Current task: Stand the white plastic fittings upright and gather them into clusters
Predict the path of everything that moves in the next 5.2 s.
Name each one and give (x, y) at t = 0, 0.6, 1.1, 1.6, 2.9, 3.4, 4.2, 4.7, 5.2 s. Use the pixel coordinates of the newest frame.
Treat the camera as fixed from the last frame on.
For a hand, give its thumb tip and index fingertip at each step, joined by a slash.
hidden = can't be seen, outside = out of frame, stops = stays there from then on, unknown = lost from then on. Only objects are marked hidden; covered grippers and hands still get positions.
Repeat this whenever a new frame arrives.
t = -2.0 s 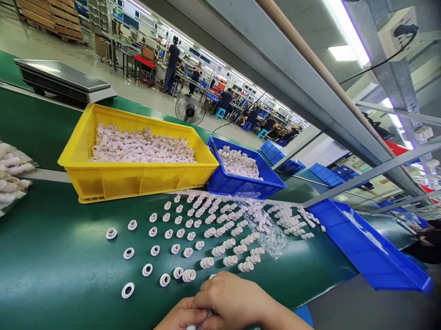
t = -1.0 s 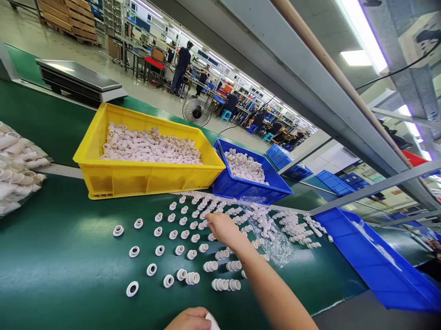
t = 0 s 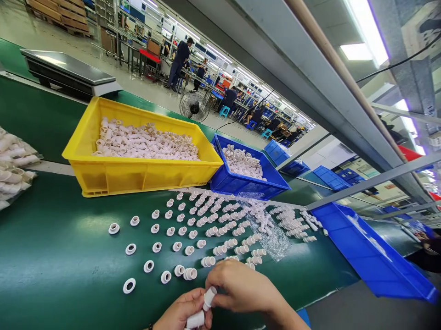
white plastic fitting: (209, 297) (203, 242) stops
white plastic fitting: (196, 320) (204, 314) (200, 318) hidden (193, 234) stops
white plastic fitting: hidden hidden outside (191, 323) hidden hidden (194, 249) stops
left hand: (205, 292)/(209, 303) (209, 316)/(212, 303) (203, 289)/(210, 301) (201, 285)/(204, 299) (204, 311)/(211, 322) (203, 296)/(203, 306) (204, 309)/(212, 317) (203, 316)/(212, 318) (203, 321)/(211, 321)
right hand: (215, 299)/(212, 294) (209, 242)/(209, 245) (207, 246)/(206, 243) outside/(190, 322) (197, 233)/(200, 235) (187, 323)/(195, 325) (200, 248)/(199, 250) (194, 251)/(196, 253) (195, 282)/(194, 276)

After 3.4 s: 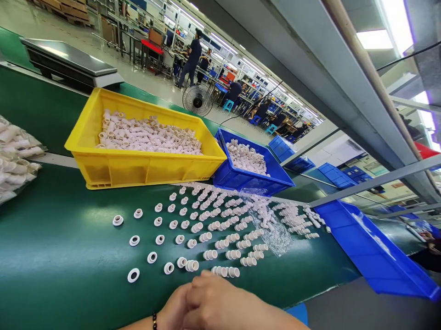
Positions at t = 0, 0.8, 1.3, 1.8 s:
left hand: (206, 288)/(205, 297) (206, 300)/(214, 308) (205, 307)/(214, 309) (205, 311)/(213, 311)
right hand: (190, 313)/(198, 315) (203, 242)/(202, 244) (197, 244)/(198, 247) (198, 275)/(197, 269)

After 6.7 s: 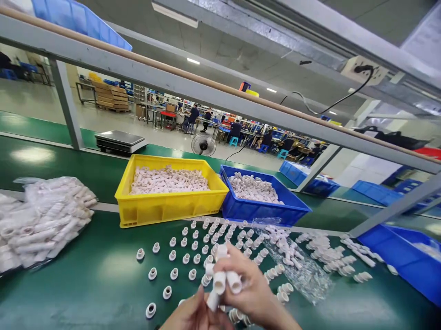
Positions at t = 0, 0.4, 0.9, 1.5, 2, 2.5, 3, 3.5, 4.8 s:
bunch of white plastic fittings: (225, 272) (231, 279) (219, 272) (209, 278) (207, 284) (212, 277) (212, 279) (211, 280) (207, 280)
white plastic fitting: (213, 301) (174, 264) (138, 242) (144, 244) (150, 240) stops
white plastic fitting: hidden hidden hidden hidden hidden (176, 256) (160, 242) (161, 243) (168, 242)
left hand: (211, 290)/(224, 309) (175, 258)/(180, 259) (142, 242)/(139, 241) (148, 245)/(147, 245) (153, 257)/(155, 240) (172, 259)/(173, 251) (157, 241)/(163, 235) (159, 243)/(165, 235) (158, 267)/(154, 274)
right hand: (219, 286)/(215, 277) (226, 279)/(222, 268) (221, 273)/(214, 266) (210, 275)/(201, 267) (205, 280)/(197, 271) (211, 270)/(201, 263) (210, 271)/(201, 265) (208, 272)/(200, 266) (199, 272)/(195, 268)

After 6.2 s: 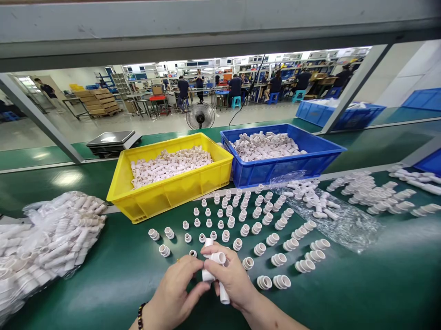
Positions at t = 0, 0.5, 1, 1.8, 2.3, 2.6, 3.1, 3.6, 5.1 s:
bunch of white plastic fittings: (216, 265) (225, 256) (222, 257) (216, 293) (225, 263) (226, 266) (224, 268) (233, 269) (237, 264)
white plastic fitting: (208, 274) (182, 266) (187, 272) (181, 264) (178, 259) stops
white plastic fitting: hidden hidden hidden (195, 275) (171, 289) (174, 292) (179, 292) stops
left hand: (203, 284)/(206, 270) (183, 267)/(186, 266) (188, 271)/(184, 279) (195, 284)/(203, 270) (173, 290)/(170, 291) (176, 293)/(171, 299) (178, 298)/(175, 281) (209, 281)/(206, 274) (213, 262)/(211, 248)
right hand: (204, 260)/(201, 253) (217, 243)/(213, 239) (214, 247)/(210, 241) (202, 300)/(193, 293) (216, 248)/(208, 246) (215, 252)/(210, 251) (214, 252)/(208, 252) (223, 253)/(217, 250) (228, 247)/(222, 251)

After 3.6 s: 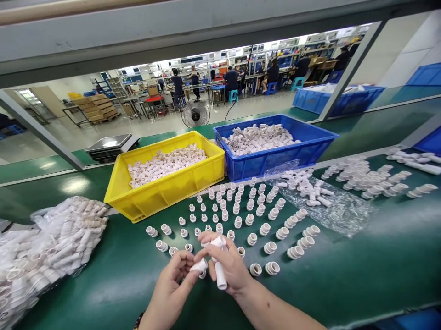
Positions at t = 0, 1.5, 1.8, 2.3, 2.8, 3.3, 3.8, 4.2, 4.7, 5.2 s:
bunch of white plastic fittings: (218, 257) (222, 252) (224, 249) (222, 248) (222, 247) (212, 258) (214, 271) (232, 241) (232, 243) (229, 244)
white plastic fitting: hidden (208, 241) (194, 235) (188, 246) stops
white plastic fitting: hidden hidden hidden hidden hidden (205, 243) (197, 251) (204, 254) (213, 265) (213, 266)
left hand: (197, 269)/(196, 263) (202, 252)/(200, 239) (192, 237)/(192, 232) (185, 245)/(187, 248) (188, 245)/(189, 251) (194, 254)/(195, 235) (195, 257)/(204, 243) (204, 258)/(208, 250) (209, 266)/(213, 270) (213, 266)/(214, 268)
right hand: (208, 242)/(204, 240) (214, 237)/(209, 241) (216, 232)/(210, 234) (215, 228)/(212, 233) (214, 229)/(212, 232) (205, 236)/(196, 243) (194, 254)/(192, 255) (231, 220)/(229, 213) (230, 217)/(226, 217) (228, 220)/(224, 219)

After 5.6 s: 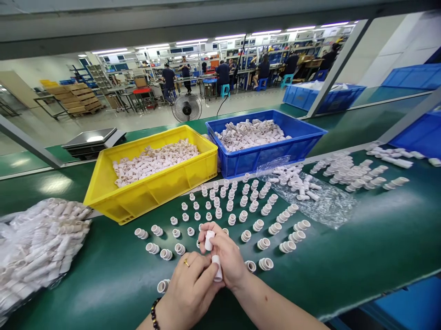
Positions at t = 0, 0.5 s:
bunch of white plastic fittings: (210, 243) (223, 224)
white plastic fitting: (216, 268) (196, 241)
left hand: (215, 279)/(221, 267) (192, 242)/(198, 235)
right hand: (208, 239)/(204, 230) (224, 218)/(222, 212)

